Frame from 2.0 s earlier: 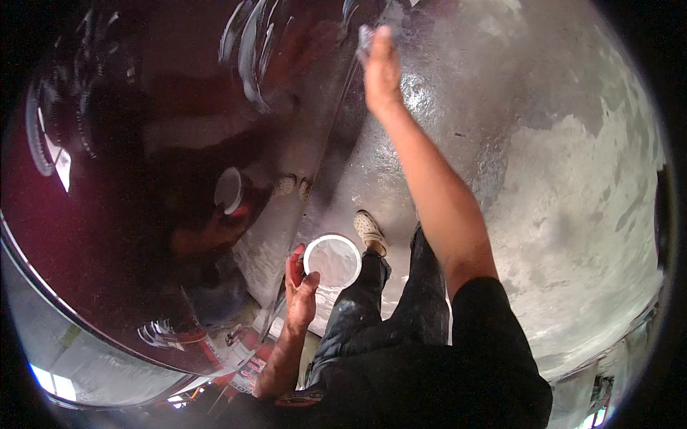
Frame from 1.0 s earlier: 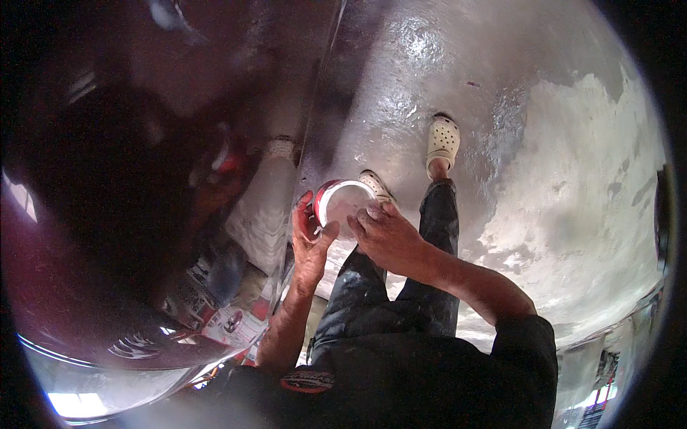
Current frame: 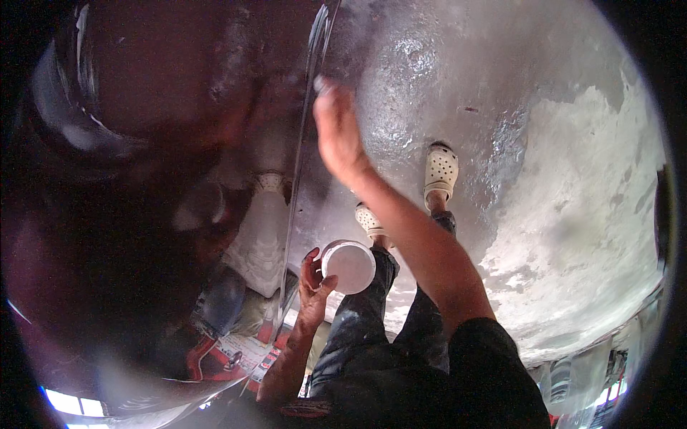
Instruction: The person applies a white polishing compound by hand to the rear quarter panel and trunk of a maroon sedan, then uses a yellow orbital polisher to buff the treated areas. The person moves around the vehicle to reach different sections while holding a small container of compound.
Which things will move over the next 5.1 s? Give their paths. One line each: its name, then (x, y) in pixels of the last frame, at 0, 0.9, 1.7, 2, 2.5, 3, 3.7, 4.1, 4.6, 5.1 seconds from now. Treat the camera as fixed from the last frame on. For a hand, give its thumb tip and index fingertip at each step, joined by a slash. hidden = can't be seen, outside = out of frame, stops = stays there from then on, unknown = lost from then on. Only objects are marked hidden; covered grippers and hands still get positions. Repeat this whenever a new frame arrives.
red and white tub of polishing compound: (347, 267) (342, 263) (339, 271) (339, 286) (342, 277) (330, 285) (324, 301) (343, 297) (339, 309) (338, 307)
left hand: (336, 278)/(320, 249) (336, 274)/(316, 248) (330, 281)/(309, 253) (334, 286)/(315, 257) (334, 287)/(314, 260) (321, 294)/(303, 268) (313, 310)/(301, 283) (325, 314)/(315, 292) stops
right hand: (316, 97)/(323, 78) (356, 301)/(353, 279) (288, 244)/(286, 174) (213, 333)/(188, 252) (261, 167)/(283, 95) (343, 326)/(334, 299) (330, 332)/(328, 318) (243, 346)/(226, 315) (224, 293)/(222, 257) (242, 313)/(252, 268)

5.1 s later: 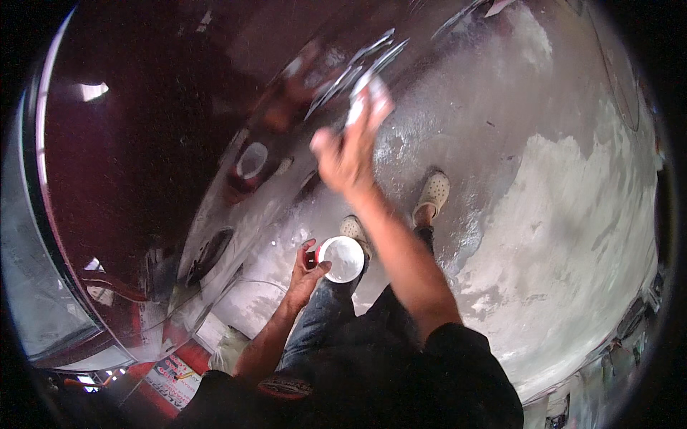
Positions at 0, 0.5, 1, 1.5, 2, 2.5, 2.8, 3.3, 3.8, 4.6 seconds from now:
red and white tub of polishing compound: (339, 260) (323, 258) (318, 255) (322, 258) (326, 257) (342, 250) (353, 241) (369, 240) (362, 250) (287, 307)
left hand: (329, 264)/(314, 241) (314, 262)/(303, 241) (309, 259)/(297, 241) (303, 267)/(299, 250) (319, 259)/(305, 243) (334, 254)/(318, 235) (344, 246)/(325, 225) (357, 250)/(331, 226) (349, 264)/(322, 241) (281, 320)/(273, 295)
right hand: (311, 136)/(368, 82) (310, 173)/(352, 145) (332, 175)/(326, 165) (274, 219)/(305, 170) (346, 150)/(328, 159) (353, 125)/(402, 65) (364, 39)/(421, 2) outside (383, 284)/(376, 237) (92, 393)/(45, 351)

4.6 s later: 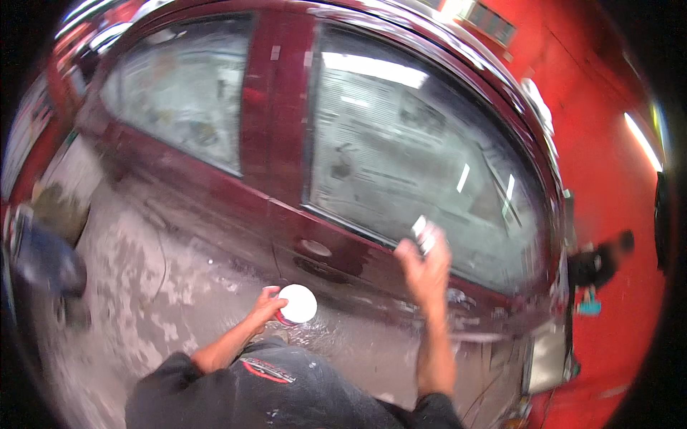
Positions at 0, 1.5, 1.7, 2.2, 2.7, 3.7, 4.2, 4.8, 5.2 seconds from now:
red and white tub of polishing compound: (295, 305) (313, 302) (326, 313) (307, 337) (281, 351) (287, 364) (276, 374) (289, 356) (283, 376)
left hand: (295, 304)/(287, 291) (303, 301)/(292, 291) (319, 314)/(302, 301) (302, 339)/(283, 327) (274, 354)/(259, 351) (280, 371)/(270, 372) (271, 381)/(261, 382) (291, 359)/(278, 359) (281, 380)/(273, 384)
right hand: (399, 255)/(418, 239) (436, 311)/(449, 298) (360, 342)/(360, 318) (319, 357)/(316, 349) (325, 286)/(313, 269) (294, 282)/(274, 250) (303, 331)/(290, 312) (305, 367)/(301, 363) (315, 289)/(302, 277)

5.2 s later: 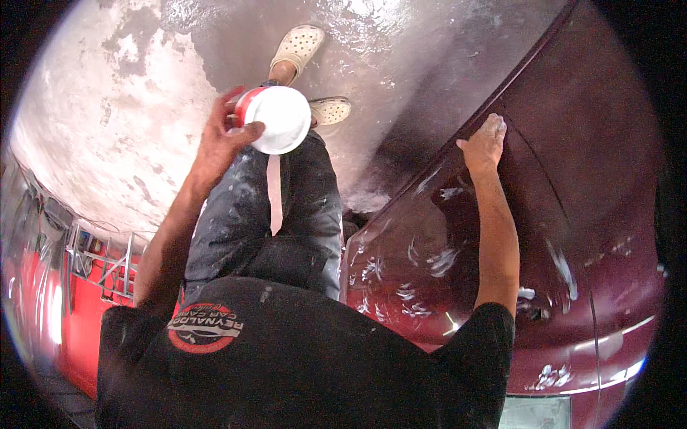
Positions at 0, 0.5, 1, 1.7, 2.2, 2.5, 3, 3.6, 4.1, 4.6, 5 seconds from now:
red and white tub of polishing compound: (275, 119) (261, 104) (262, 104) (328, 135) (330, 151) (321, 146) (296, 138) (284, 151) (379, 252) (454, 316) (548, 135)
left hand: (263, 126)/(242, 90) (245, 111)/(227, 85) (241, 109)/(222, 78) (317, 150)/(297, 97) (319, 161)/(306, 108) (309, 154)/(293, 105) (278, 150)/(259, 103) (272, 165)/(254, 113) (367, 278)/(371, 191) (458, 338)/(504, 270) unknown
right hand: (456, 141)/(481, 122) (441, 124)/(464, 115) (401, 189)/(422, 158) (330, 208)/(334, 154) (397, 227)/(430, 194) (470, 222)/(515, 199) (431, 195)/(463, 167) (381, 212)/(405, 171) (363, 307)/(378, 288) (414, 343)/(433, 328) (480, 274)/(477, 248)

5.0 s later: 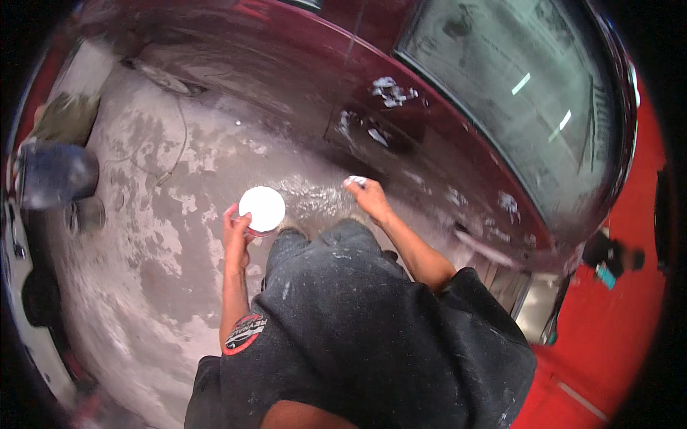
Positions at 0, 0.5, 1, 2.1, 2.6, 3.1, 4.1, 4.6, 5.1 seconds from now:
red and white tub of polishing compound: (261, 211) (221, 198) (220, 235) (234, 236) (187, 216) (132, 216) (64, 196) (46, 180) (19, 187)
left hand: (250, 215)/(239, 206) (208, 200)/(200, 193) (205, 241)/(197, 235) (220, 240)/(212, 233) (179, 214)/(177, 212) (121, 224)/(124, 230) (56, 204)/(62, 207) (38, 188)/(43, 188) (15, 193)/(17, 195)
right hand: (346, 185)/(348, 181) (407, 158)/(440, 150) (417, 171)/(434, 173) (358, 156)/(379, 138) (380, 159)/(404, 151) (254, 167)/(265, 158) (64, 197)/(63, 191) (46, 182)/(45, 174) (47, 150)/(48, 139)

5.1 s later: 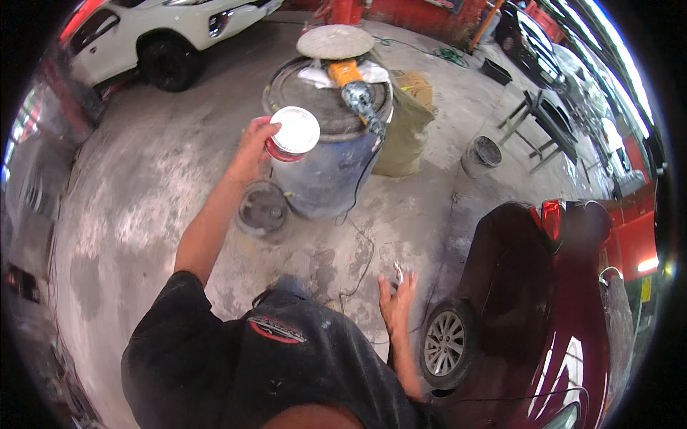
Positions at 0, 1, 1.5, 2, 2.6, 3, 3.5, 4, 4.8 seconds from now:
red and white tub of polishing compound: (292, 133) (302, 95) stops
yellow electric polisher with wool pad: (346, 73) (346, 73) (343, 78) (348, 79) (377, 52) (438, 158) (396, 354) outside outside
left hand: (279, 125)/(274, 120) (272, 53)/(276, 54) (308, 48)/(312, 38) (319, 49)/(324, 36) (354, 24)/(365, 13) (413, 117)/(430, 114) (407, 368)/(421, 366) outside unknown
right hand: (380, 280)/(398, 268) (392, 276)/(406, 272) (312, 307)/(323, 315) (290, 327)/(294, 336) (363, 97)/(430, 105) (369, 172)/(447, 200) (325, 344)/(374, 371) (327, 400)/(337, 420) (364, 405)/(382, 419)

